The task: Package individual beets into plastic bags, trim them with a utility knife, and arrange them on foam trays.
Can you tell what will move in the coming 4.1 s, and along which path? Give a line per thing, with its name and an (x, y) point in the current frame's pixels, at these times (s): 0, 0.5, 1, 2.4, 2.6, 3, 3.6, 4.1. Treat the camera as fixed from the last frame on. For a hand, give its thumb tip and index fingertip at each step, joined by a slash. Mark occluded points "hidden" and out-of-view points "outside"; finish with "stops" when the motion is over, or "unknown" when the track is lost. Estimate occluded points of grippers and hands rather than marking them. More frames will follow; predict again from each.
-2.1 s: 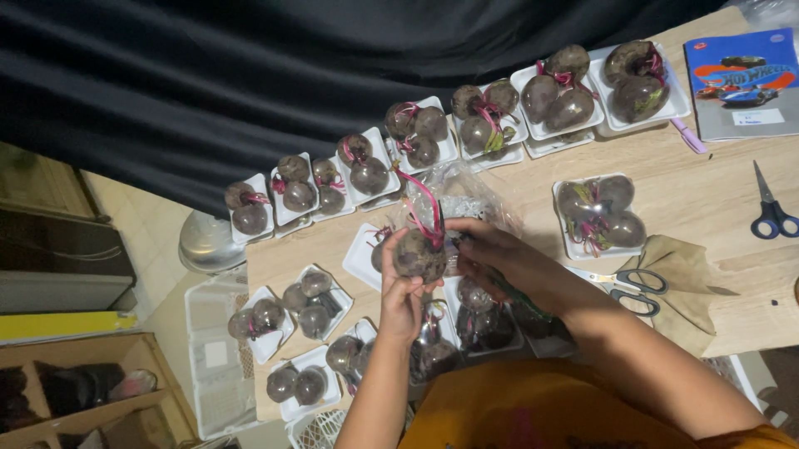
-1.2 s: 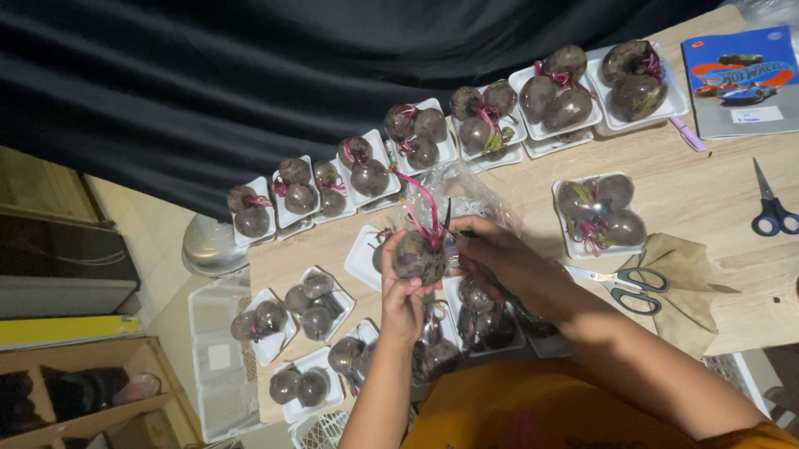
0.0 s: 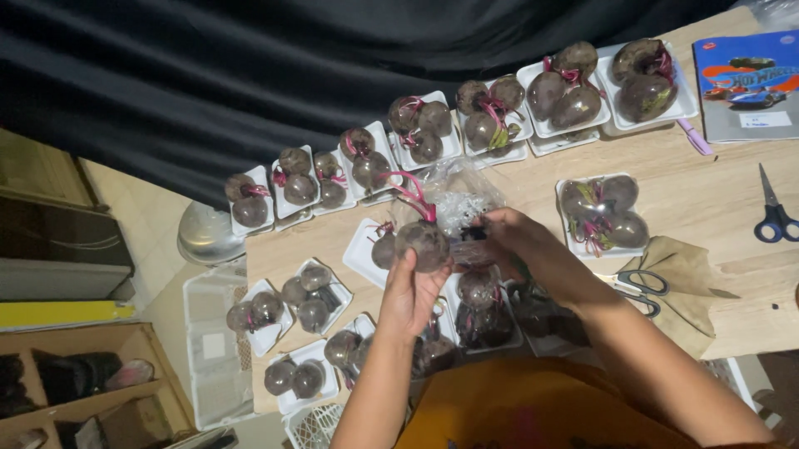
beet with long pink stems: (422, 246) (431, 250) (438, 250) (440, 251) (440, 251) (438, 250) (414, 237) (413, 247)
green utility knife: (512, 259) (496, 265) (504, 275) (506, 284) (506, 284) (506, 272) (504, 256) (505, 261)
left hand: (413, 251)/(423, 239) (452, 265)/(413, 231) (463, 263)/(417, 232) (454, 259)/(432, 239) (454, 260)/(432, 240) (456, 260)/(432, 235) (402, 244)/(408, 229) (382, 250)/(429, 227)
right hand: (494, 229)/(476, 222) (468, 244)/(453, 217) (476, 235)/(460, 215) (484, 228)/(476, 243) (480, 228)/(474, 244) (476, 223)/(466, 227) (475, 216)/(472, 222) (487, 232)/(480, 227)

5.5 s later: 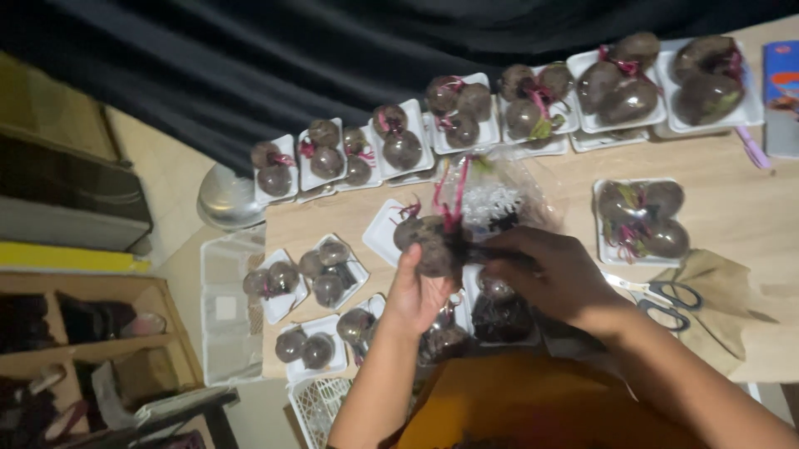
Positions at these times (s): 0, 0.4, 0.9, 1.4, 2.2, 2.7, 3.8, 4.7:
beet with long pink stems: (436, 246) (440, 252) (417, 256) (387, 259) (390, 252) (389, 255) (395, 254) (453, 233)
green utility knife: (502, 256) (504, 242) (473, 247) (439, 254) (441, 253) (441, 254) (447, 250) (508, 230)
left hand: (413, 244)/(444, 238) (407, 243)/(445, 246) (386, 246)/(425, 255) (367, 256)/(393, 253) (362, 251)/(402, 246) (371, 255)/(397, 248) (395, 259)/(387, 236) (444, 220)/(455, 226)
right hand: (491, 268)/(484, 249) (500, 238)/(486, 248) (469, 238)/(465, 254) (431, 245)/(433, 261) (436, 264)/(429, 249) (435, 265)/(430, 248) (436, 261)/(434, 243) (495, 240)/(492, 226)

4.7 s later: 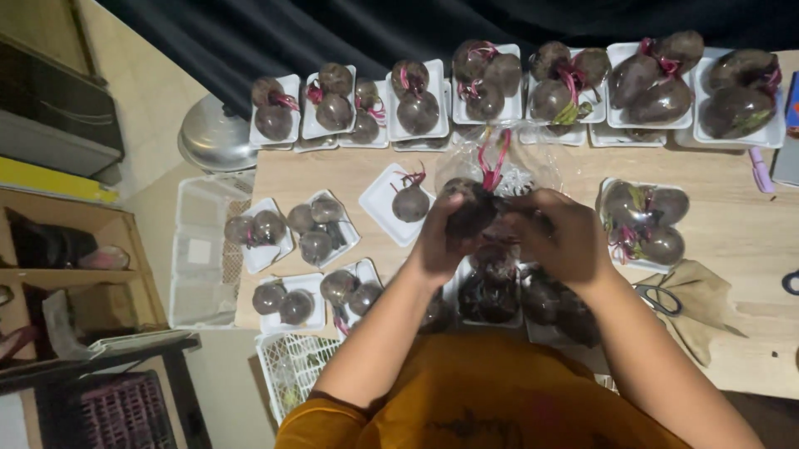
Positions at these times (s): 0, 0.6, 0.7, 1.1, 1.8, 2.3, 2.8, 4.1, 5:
beet with long pink stems: (468, 208) (471, 212) (473, 211) (474, 209) (474, 203) (474, 209) (483, 208) (476, 205) (492, 203)
green utility knife: (527, 213) (532, 216) (534, 216) (534, 213) (548, 214) (554, 214) (560, 214) (556, 205) (569, 210)
left hand: (462, 192)/(471, 201) (474, 199)/(472, 198) (474, 201)/(473, 206) (481, 186)/(477, 193) (482, 185)/(471, 191) (481, 189)/(478, 202) (476, 190)/(474, 191) (466, 189)/(470, 190) (480, 190)/(493, 195)
right hand: (512, 222)/(510, 207) (511, 221)/(513, 212) (513, 221)/(516, 212) (515, 216)/(518, 208) (534, 209)/(528, 204) (540, 204)/(539, 199) (553, 208)/(551, 203) (549, 210)/(554, 206) (550, 215)/(550, 203)

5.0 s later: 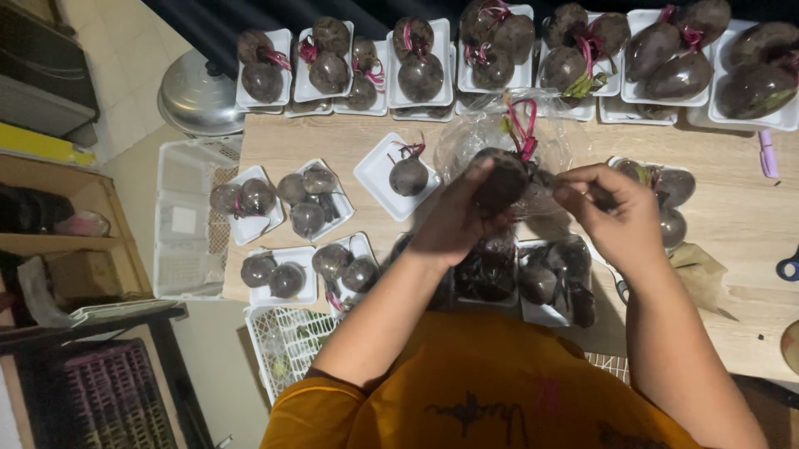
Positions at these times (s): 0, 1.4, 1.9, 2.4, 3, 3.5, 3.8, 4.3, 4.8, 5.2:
left hand: (487, 164)/(499, 170) (519, 192)/(489, 154) (525, 193)/(493, 154) (521, 195)/(483, 151) (516, 175)/(495, 155) (501, 172)/(507, 182) (481, 156)/(507, 178) (504, 182)/(509, 185) (483, 154)/(511, 172) (492, 159)/(512, 172)
right hand: (559, 193)/(560, 181) (541, 189)/(547, 174) (542, 188)/(546, 177) (544, 188)/(547, 176) (562, 183)/(562, 173) (569, 179)/(569, 170) (565, 189)/(565, 174) (554, 195)/(554, 179) stops

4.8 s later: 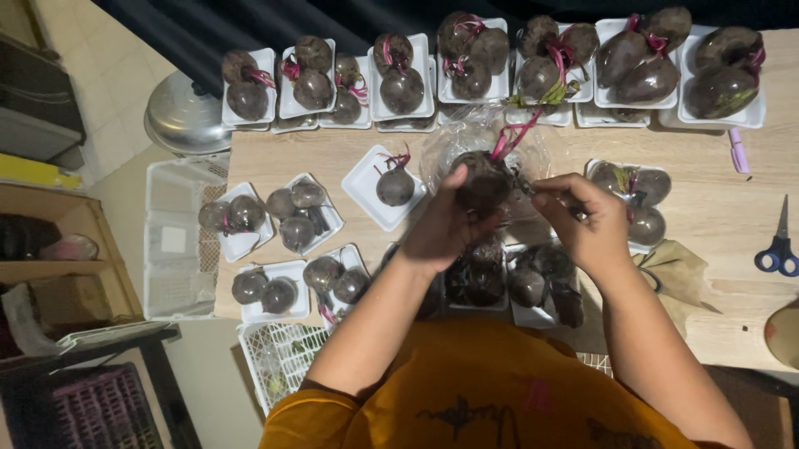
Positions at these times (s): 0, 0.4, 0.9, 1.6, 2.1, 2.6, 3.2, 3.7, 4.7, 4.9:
beet with long pink stems: (481, 181) (481, 184) (472, 182) (476, 193) (475, 192) (473, 186) (467, 188) stops
green utility knife: (558, 201) (557, 202) (548, 198) (545, 200) (541, 202) (537, 196) (540, 197) (538, 199) stops
left hand: (461, 163)/(490, 178) (470, 166)/(491, 179) (473, 176)/(463, 166) (471, 173)/(474, 180) (478, 185)/(475, 179) (479, 182)/(466, 165) (459, 177)/(461, 173) (463, 180)/(460, 174) (457, 174)/(456, 181) (460, 174)/(455, 178)
right hand: (538, 197)/(537, 182) (533, 197)/(533, 183) (525, 198)/(528, 184) (521, 197)/(520, 184) (520, 201)/(522, 189) (515, 200)/(520, 183) (518, 193)/(519, 182) (520, 194)/(517, 187) (517, 199)/(517, 189) (515, 201)/(516, 187)

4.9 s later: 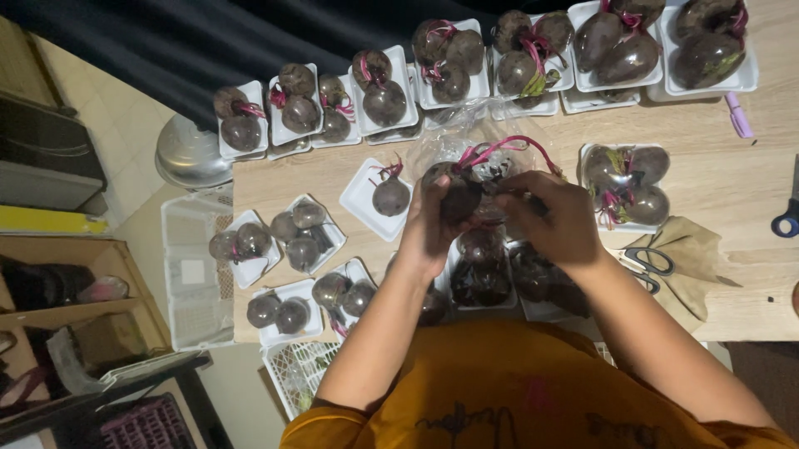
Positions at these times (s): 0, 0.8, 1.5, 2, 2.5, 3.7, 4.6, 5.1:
left hand: (445, 178)/(442, 182) (451, 178)/(455, 184) (452, 166)/(455, 175) (450, 167)/(461, 182) (448, 172)/(468, 191) (438, 167)/(463, 188) (457, 189)/(448, 183) (447, 182)/(446, 181)
right hand: (500, 198)/(500, 185) (498, 196)/(498, 184) (508, 193)/(510, 178) (502, 191)/(503, 181) (501, 191)/(503, 180) (509, 189)/(513, 172) stops

